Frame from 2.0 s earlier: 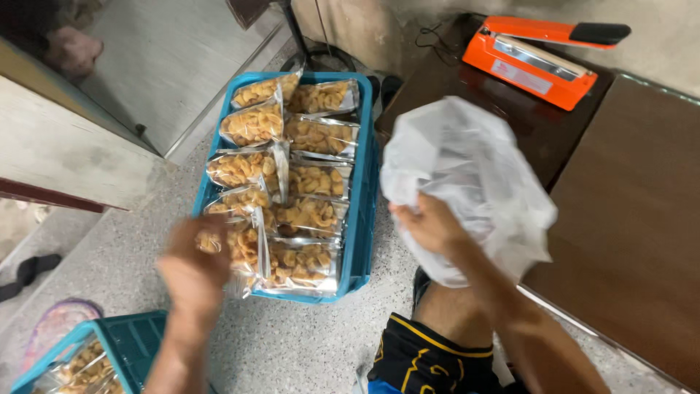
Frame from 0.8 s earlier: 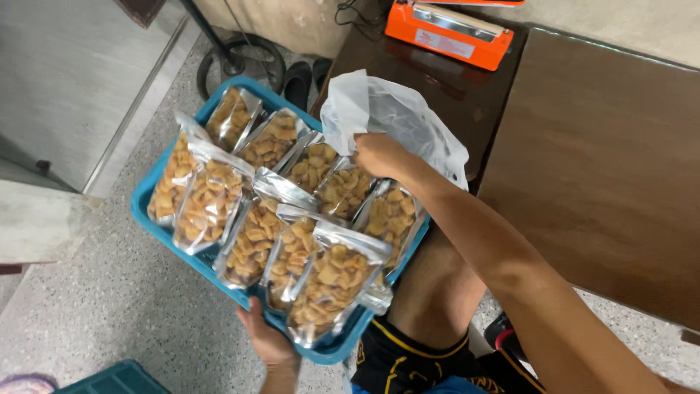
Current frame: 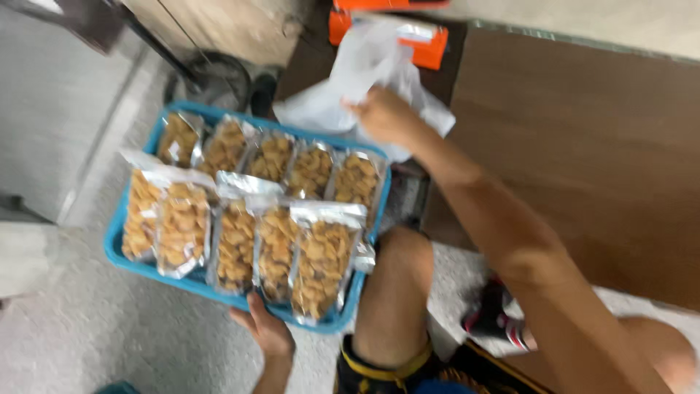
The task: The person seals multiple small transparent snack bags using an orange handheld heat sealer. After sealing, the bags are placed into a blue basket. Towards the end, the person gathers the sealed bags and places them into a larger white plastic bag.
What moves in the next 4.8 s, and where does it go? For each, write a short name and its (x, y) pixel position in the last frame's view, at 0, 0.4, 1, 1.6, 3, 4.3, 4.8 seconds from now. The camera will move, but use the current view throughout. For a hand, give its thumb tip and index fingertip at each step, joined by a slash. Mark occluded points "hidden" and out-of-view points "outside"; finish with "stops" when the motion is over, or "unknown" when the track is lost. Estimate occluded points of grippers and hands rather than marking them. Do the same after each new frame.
white plastic bag: (366, 93) (692, 125) (602, 226) (616, 241) (574, 209) (557, 205) (555, 193)
clear sealed snack bag: (322, 263) (350, 267) (350, 267) (350, 267) (350, 267) (638, 191) (609, 179)
clear sealed snack bag: (357, 186) (378, 192) stops
clear sealed snack bag: (277, 252) (300, 247) stops
left hand: (251, 294)/(234, 296) (290, 266)/(239, 239) (526, 213)/(543, 202) (531, 275)/(525, 256) (495, 205)/(507, 204) (496, 189)/(516, 184) (492, 184)/(505, 183)
right hand: (346, 104)/(356, 108) (614, 198)/(611, 182) (608, 255)/(610, 212) (620, 221)/(676, 178) (512, 234)/(493, 202) outside (646, 164)/(658, 142)

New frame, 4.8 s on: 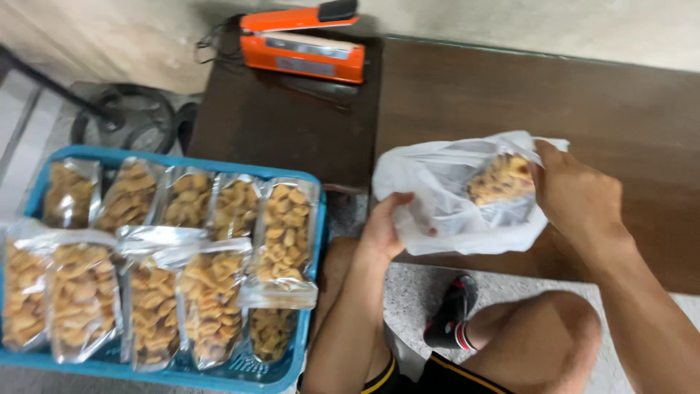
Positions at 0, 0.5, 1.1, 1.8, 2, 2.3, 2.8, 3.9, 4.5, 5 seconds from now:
white plastic bag: (465, 197) (472, 206) (468, 203) (467, 195) (467, 190) (473, 198) (472, 202) (462, 189) (470, 187) (489, 194)
clear sealed snack bag: (284, 235) (284, 235) (310, 242) (529, 213) (515, 211) (510, 220) stops
clear sealed snack bag: (211, 303) (211, 303) (211, 303) (211, 303) (211, 303) (211, 303) (192, 307) (494, 147) (479, 157) (481, 157)
clear sealed snack bag: (271, 332) (271, 332) (271, 332) (271, 332) (271, 332) (271, 332) (271, 332) (271, 332) (271, 332) (269, 309)
left hand: (408, 196)/(421, 193) (410, 207)/(422, 205) (400, 204)/(416, 203) (407, 199)/(428, 187) (406, 198)/(424, 188) (410, 204)/(417, 197) (402, 211)/(402, 192) (396, 180)/(413, 170) (410, 183)/(414, 166) (410, 187)/(417, 178)
right hand: (529, 165)/(534, 143) (265, 331)/(316, 313) (365, 250)/(374, 245) (552, 189)/(538, 179) (538, 191)/(522, 181) (468, 195)/(473, 175) (201, 258)/(212, 245) (527, 135)/(529, 123) (509, 144)/(523, 142) (281, 263)/(280, 241)

